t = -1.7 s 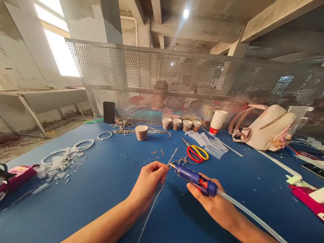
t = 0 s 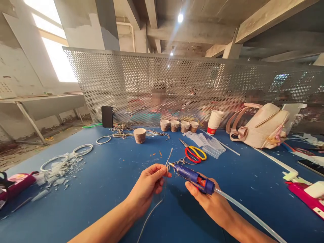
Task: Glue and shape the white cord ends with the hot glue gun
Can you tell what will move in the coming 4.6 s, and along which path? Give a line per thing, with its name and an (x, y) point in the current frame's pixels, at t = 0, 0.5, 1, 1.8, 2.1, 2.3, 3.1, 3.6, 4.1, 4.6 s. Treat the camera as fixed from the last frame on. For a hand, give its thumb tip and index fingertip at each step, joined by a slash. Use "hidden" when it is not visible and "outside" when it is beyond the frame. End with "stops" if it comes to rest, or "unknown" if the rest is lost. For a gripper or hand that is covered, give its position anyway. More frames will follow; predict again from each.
blue hot glue gun: (193, 178) (193, 177) (193, 177) (193, 177) (193, 177) (192, 177) (190, 179) (190, 181) (187, 186) (192, 181)
white cord: (166, 178) (164, 178) (164, 178) (165, 179) (164, 179) (164, 179) (165, 177) (164, 176) (164, 173) (162, 171)
right hand: (188, 181)/(190, 192) (188, 181)/(189, 189) (187, 180)/(190, 191) (187, 181)/(190, 191) (188, 181)/(191, 192) (187, 180)/(191, 193) (184, 184)/(191, 195) (184, 184)/(192, 196) (183, 187)/(192, 197) (187, 187)/(193, 197)

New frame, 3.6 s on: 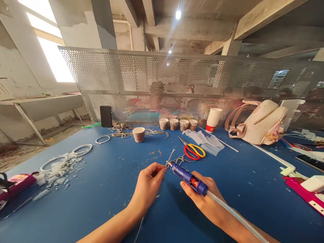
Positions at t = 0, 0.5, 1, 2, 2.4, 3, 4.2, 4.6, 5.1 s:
blue hot glue gun: (188, 178) (185, 183) (191, 178) (193, 172) (205, 162) (204, 156) (198, 159) (201, 159) (204, 157)
white cord: (163, 174) (163, 171) (161, 169) (163, 172) (167, 177) (178, 187) (179, 177) (179, 181) (180, 184)
left hand: (168, 168)/(168, 175) (164, 169)/(166, 176) (163, 165)/(163, 173) (169, 166)/(162, 175) (174, 171)/(166, 180) (181, 179)/(181, 184) (180, 177)/(177, 184) (185, 178)/(181, 186) (187, 183)/(181, 184)
right hand: (183, 181)/(190, 192) (181, 184)/(190, 193) (185, 184)/(191, 193) (188, 176)/(191, 189) (193, 168)/(193, 173) (189, 164)/(191, 165) (187, 165)/(188, 168) (188, 165)/(187, 167) (189, 163)/(189, 166)

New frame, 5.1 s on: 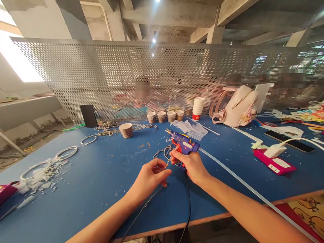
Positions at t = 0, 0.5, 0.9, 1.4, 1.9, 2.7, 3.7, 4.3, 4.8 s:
blue hot glue gun: (185, 144) (188, 141) (191, 137) (190, 138) (189, 140) (185, 143) (190, 142) (179, 155) (179, 155)
white cord: (165, 170) (165, 168) (165, 169) (172, 168) (170, 160) (168, 158) (162, 158) (155, 158) (155, 157)
left hand: (171, 168)/(167, 170) (166, 163)/(168, 169) (163, 166)/(167, 172) (180, 164)/(179, 165) (175, 155)/(171, 158) (175, 154)/(171, 159) (168, 150)/(167, 153) (161, 149)/(161, 155) (160, 150)/(161, 155)
right hand: (172, 151)/(173, 153) (175, 148)/(178, 149) (181, 141)/(182, 143) (179, 144)/(179, 146) (177, 144)/(177, 146) (173, 149)/(174, 152) (180, 145)/(177, 150) (174, 160)/(177, 167) (174, 159)/(176, 167)

